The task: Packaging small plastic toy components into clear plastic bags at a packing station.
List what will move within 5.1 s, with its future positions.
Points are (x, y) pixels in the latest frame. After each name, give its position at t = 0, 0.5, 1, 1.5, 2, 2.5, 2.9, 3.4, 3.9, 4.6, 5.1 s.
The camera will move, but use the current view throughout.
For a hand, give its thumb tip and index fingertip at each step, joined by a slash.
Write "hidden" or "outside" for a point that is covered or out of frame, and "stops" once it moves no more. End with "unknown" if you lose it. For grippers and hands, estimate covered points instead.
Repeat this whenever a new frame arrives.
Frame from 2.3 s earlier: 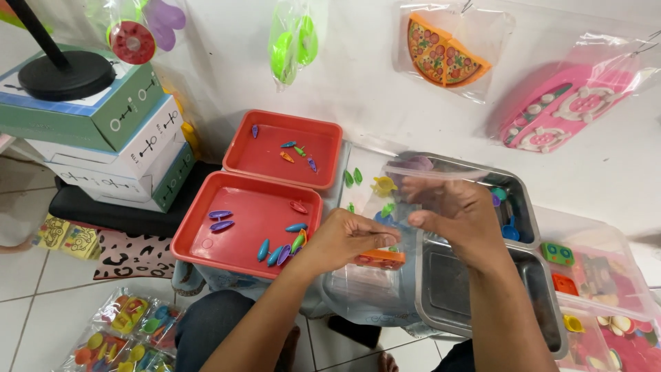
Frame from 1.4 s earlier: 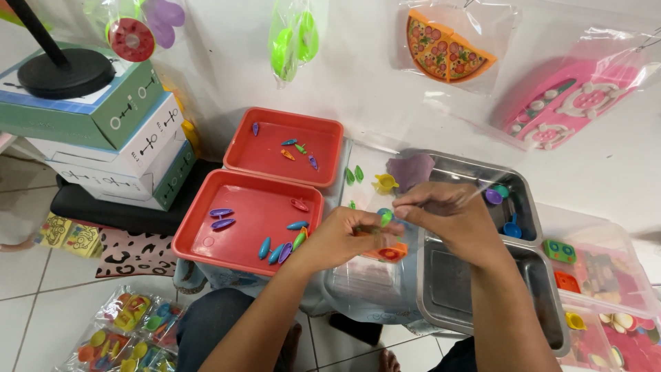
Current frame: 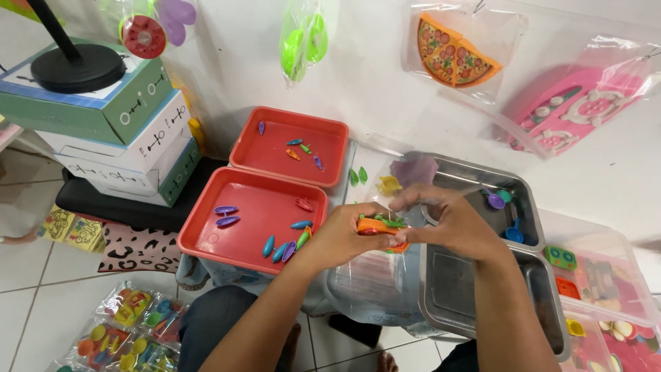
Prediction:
clear plastic zip bag: (444, 160) (458, 217) (436, 174) (414, 129) (371, 138) (429, 126) (437, 114) (436, 118) (429, 128) (425, 126) (423, 133)
orange toy stove: (380, 232) (383, 234) (391, 239) (385, 221) (377, 213) (381, 208) (383, 202) (383, 203) (378, 201) (371, 205) (376, 209)
left hand: (393, 246)/(391, 227) (394, 251)/(391, 225) (400, 242)/(388, 235) (396, 236)/(389, 205) (385, 230)/(376, 202) (374, 227)/(372, 202) (379, 219)/(375, 198) (386, 227)/(378, 197) (381, 218)/(374, 197) (381, 218)/(380, 192) (387, 226)/(385, 202)
right hand: (398, 237)/(396, 210) (406, 238)/(392, 221) (405, 225)/(401, 228) (411, 210)/(407, 196) (398, 226)/(399, 198) (403, 219)/(408, 183) (410, 198)/(410, 182) (412, 191)/(416, 178) (398, 217)/(406, 194) (396, 210)/(395, 187) (413, 206)/(414, 196)

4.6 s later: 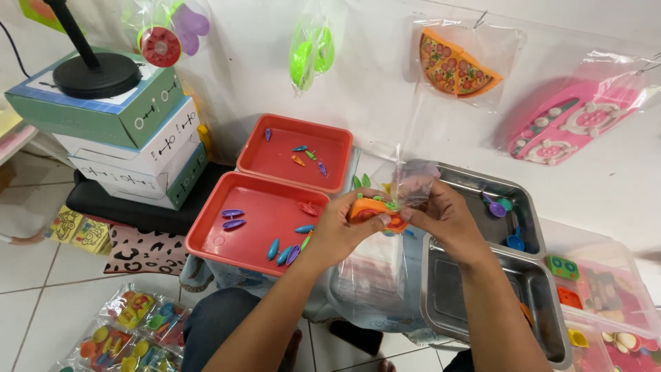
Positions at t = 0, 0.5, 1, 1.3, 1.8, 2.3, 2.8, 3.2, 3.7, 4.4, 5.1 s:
clear plastic zip bag: (429, 139) (426, 145) (452, 141) (446, 142) (426, 143) (373, 198) (372, 194) (377, 213) (397, 215) (397, 230) (387, 228)
orange toy stove: (376, 214) (381, 217) (384, 219) (383, 216) (393, 219) (361, 243) (359, 242) (368, 254) (387, 258) (389, 262) (376, 257)
small green toy vegetable: hidden hidden hidden hidden hidden hidden hidden (452, 178) (451, 212) (427, 218) (415, 215)
left hand: (386, 226)/(384, 201) (391, 234)/(389, 211) (387, 229)/(384, 215) (385, 224)/(383, 213) (384, 231)/(382, 210) (373, 206)/(382, 197) (376, 208)/(384, 196) (391, 218)/(398, 205) (407, 233)/(416, 219) (411, 237)/(419, 217) (397, 215)/(406, 202)
right hand: (400, 218)/(399, 197) (417, 216)/(418, 206) (416, 207)/(418, 196) (407, 203)/(413, 193) (421, 198)/(422, 191) (407, 211)/(394, 193) (374, 207)/(371, 210) (453, 185)/(456, 164) (464, 211)/(462, 201) (434, 218)/(430, 208) (423, 214)/(422, 198)

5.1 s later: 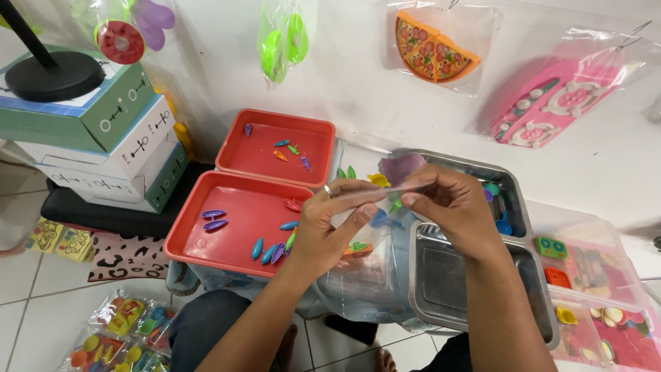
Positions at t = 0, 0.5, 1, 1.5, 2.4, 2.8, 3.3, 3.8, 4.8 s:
clear plastic zip bag: (367, 220) (365, 219) (367, 215) (366, 202) (364, 199) (351, 205) (342, 201) (355, 205) (368, 216)
orange toy stove: (357, 251) (355, 251) (360, 247) (368, 238) (349, 260) (341, 255) (331, 252) (346, 242) (358, 238)
small green toy vegetable: (397, 205) (392, 209) (380, 216) hidden hidden hidden hidden hidden hidden
pair of green toy vegetables: (346, 174) (346, 174) (346, 174) (346, 174) (346, 174) (341, 171) (335, 167) (446, 142) (386, 192)
left hand: (375, 208)/(384, 193) (375, 207)/(384, 194) (375, 208)/(383, 196) (380, 232)/(371, 177) (351, 189)/(360, 183) (348, 188)/(355, 181) (349, 186)/(353, 175) (366, 203)/(370, 191) (376, 215)/(381, 199)
right hand: (404, 203)/(403, 187) (396, 207)/(395, 198) (398, 204)/(406, 202) (390, 209)/(387, 201) (380, 220)/(375, 222) (364, 185)/(360, 172) (348, 187)/(349, 172) (442, 156)/(441, 148) (402, 208)/(406, 189)

